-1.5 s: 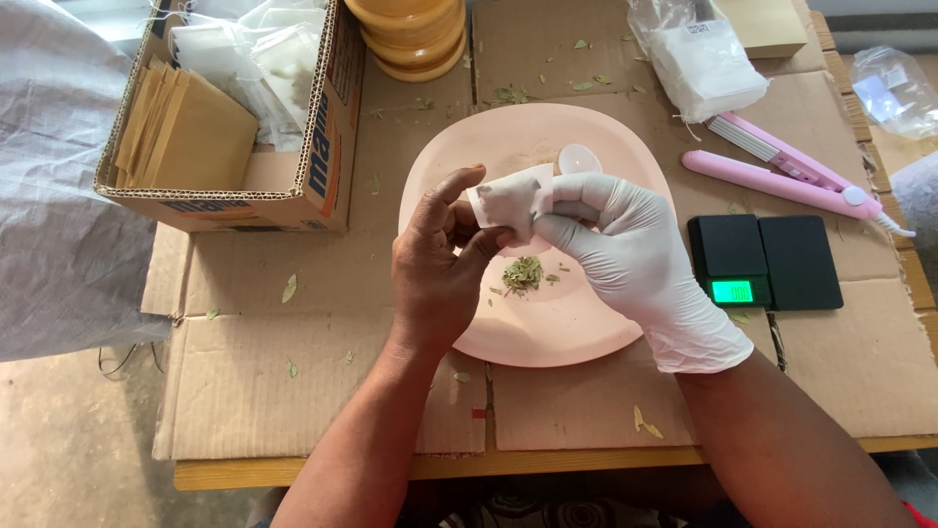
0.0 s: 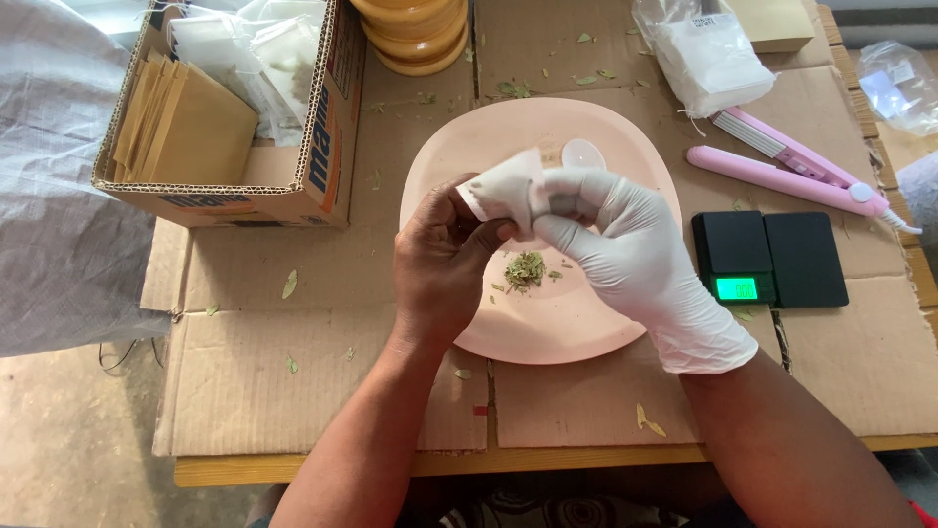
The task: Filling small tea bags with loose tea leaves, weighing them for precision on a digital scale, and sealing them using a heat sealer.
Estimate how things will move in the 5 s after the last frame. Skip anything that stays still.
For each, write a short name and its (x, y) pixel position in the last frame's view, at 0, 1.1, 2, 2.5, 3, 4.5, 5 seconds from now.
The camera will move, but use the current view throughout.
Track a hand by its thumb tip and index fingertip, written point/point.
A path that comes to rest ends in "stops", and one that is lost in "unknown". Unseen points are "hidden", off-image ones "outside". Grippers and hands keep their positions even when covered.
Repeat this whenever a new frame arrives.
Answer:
white filled tea bag: (506, 191) (502, 195) (511, 232) (506, 245) (516, 251) stops
left hand: (517, 222)/(489, 176) (486, 210)/(448, 159) (536, 261)/(547, 192) (533, 267)/(559, 223) (515, 261)/(560, 225) (540, 250)/(512, 228) (522, 263)/(532, 191)
right hand: (524, 220)/(523, 193) (534, 235)/(529, 176) (553, 212)/(540, 169) (537, 225)/(517, 207) (541, 225)/(529, 224) (541, 237)/(535, 237) (526, 248)/(517, 251)

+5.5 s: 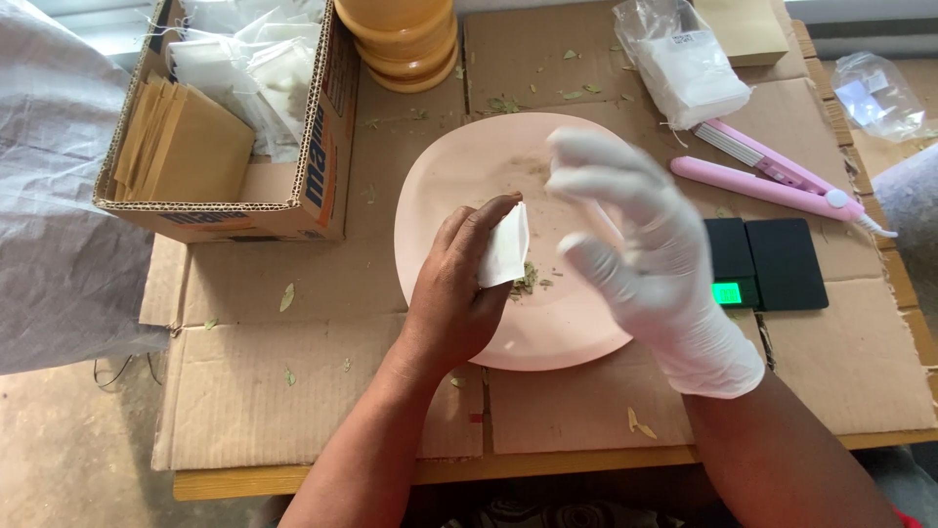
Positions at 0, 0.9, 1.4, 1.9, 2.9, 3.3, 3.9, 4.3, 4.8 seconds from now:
white filled tea bag: (504, 246) (724, 227) (734, 230) (730, 232) (730, 232) (730, 232) (730, 232) (729, 232) (736, 230)
left hand: (492, 277)/(513, 200) (509, 258)/(508, 207) (501, 253)/(504, 208) (500, 252)/(500, 207) (467, 222)/(469, 198) (467, 225)/(471, 198) (471, 226)/(473, 201) stops
right hand: (569, 240)/(555, 185) (795, 184)/(753, 201) (770, 189)/(726, 209) (798, 155)/(774, 143) (869, 149)/(850, 131) (846, 158)/(830, 138) (806, 166)/(784, 158) (740, 187)/(687, 177) (785, 188)/(747, 221)

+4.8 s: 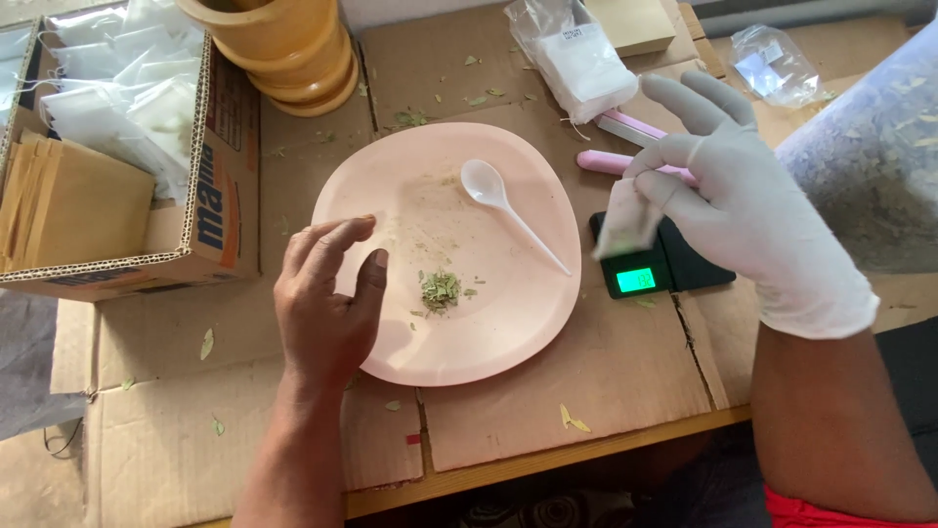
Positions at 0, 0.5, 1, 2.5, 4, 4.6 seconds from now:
white filled tea bag: (627, 219) (428, 252) (395, 247) (399, 245) (390, 355) (409, 288)
left hand: (375, 249)/(371, 226) (397, 280)/(388, 236) (368, 254)/(372, 238) (376, 257)/(369, 254) (432, 307)/(449, 273) (369, 307)/(436, 258)
right hand: (656, 175)/(629, 211) (434, 238)/(421, 249) (413, 231)/(400, 235) (433, 237)/(420, 210) (395, 328)/(383, 337) (429, 266)/(434, 268)

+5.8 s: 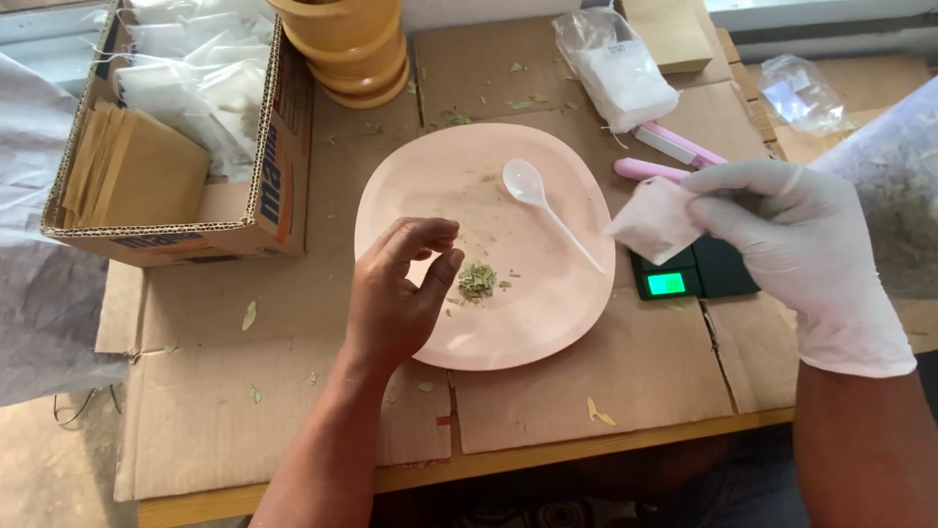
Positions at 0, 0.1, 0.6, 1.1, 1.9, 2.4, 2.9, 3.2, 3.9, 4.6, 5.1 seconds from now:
white filled tea bag: (655, 220) (668, 214) (668, 220) (666, 221) (666, 221) (666, 221) (662, 221) (621, 205) (452, 245) (461, 244) (485, 261)
pink heat sealer: (674, 158) (674, 158) (674, 158) (674, 158) (674, 158) (674, 158) (674, 158) (674, 158) (674, 158) (690, 162) (618, 227)
left hand: (456, 252)/(455, 234) (458, 252)/(457, 234) (460, 253)/(461, 237) (458, 252)/(460, 235) (459, 252)/(460, 238) (459, 252)/(460, 236) (459, 253)/(460, 237) (488, 272)/(481, 238) (442, 248)/(453, 235) (447, 245)/(459, 234) (471, 260)/(477, 260)
right hand: (696, 209)/(683, 192) (703, 197)/(699, 181) (698, 196)/(698, 184) (751, 178)/(737, 162) (748, 179)/(735, 168) (705, 196)/(703, 169) (697, 197)/(694, 163) (642, 200)/(646, 207) (699, 178)/(713, 128) (712, 189)/(719, 170) (638, 258)/(651, 264)

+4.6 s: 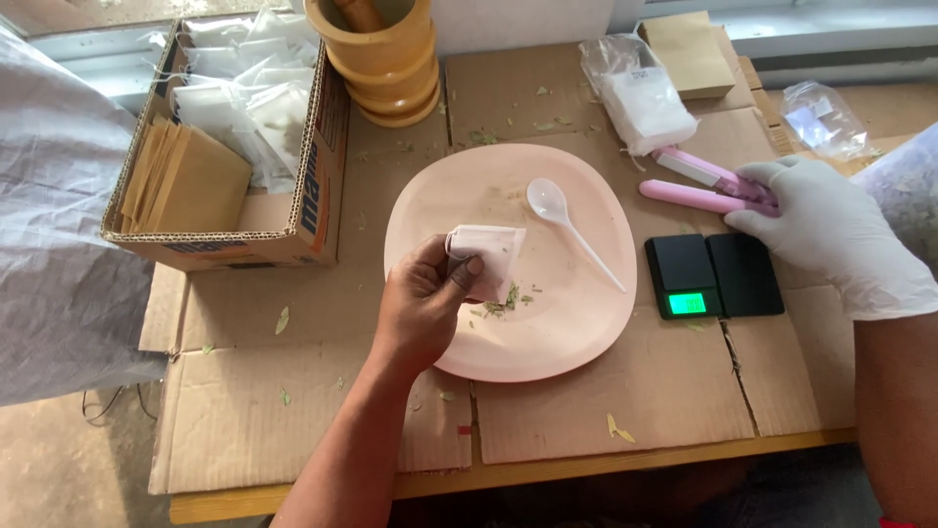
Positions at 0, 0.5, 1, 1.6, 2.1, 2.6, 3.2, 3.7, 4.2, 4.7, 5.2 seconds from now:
white filled tea bag: (488, 260) (511, 277) (502, 293) (504, 293) (503, 293) (505, 292) (503, 280) stops
pink heat sealer: (714, 188) (655, 251) (550, 269) (549, 269) (548, 268) (549, 269) (554, 263) stops
left hand: (476, 260)/(486, 250) (498, 274)/(504, 275) (496, 274)/(506, 267) (497, 275)/(505, 268) (498, 276)/(506, 264) (498, 276)/(506, 273) (498, 275)/(497, 273) (502, 284)/(497, 277) stops
right hand: (733, 214)/(741, 196) (662, 278)/(675, 285) (579, 300)/(575, 242) (581, 298)/(575, 245) (579, 299)/(573, 246) (579, 292)/(574, 252) (583, 286)/(579, 248) (588, 282)/(588, 242) stops

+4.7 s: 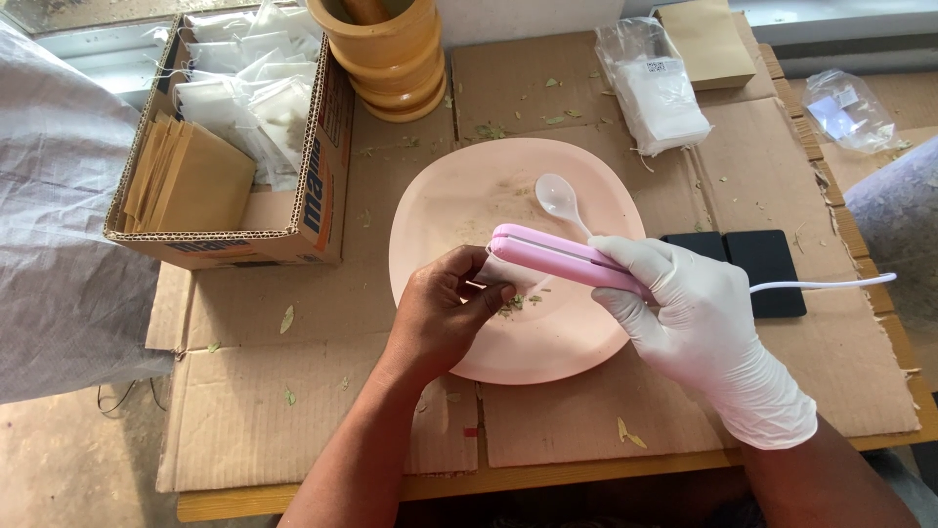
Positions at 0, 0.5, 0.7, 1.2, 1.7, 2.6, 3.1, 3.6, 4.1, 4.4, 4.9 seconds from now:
pink heat sealer: (570, 261) (570, 261) (570, 260) (570, 261) (570, 260) (570, 261) (569, 262) (569, 261) (570, 261) (570, 261) (614, 231)
right hand: (600, 285)/(598, 243) (599, 287)/(598, 242) (600, 286)/(599, 241) (600, 286)/(599, 241) (599, 286)/(597, 242) (599, 286)/(598, 243) (599, 287)/(597, 243) (599, 287)/(597, 243) (597, 288)/(597, 244) (597, 287)/(597, 243) (639, 269)/(639, 205)

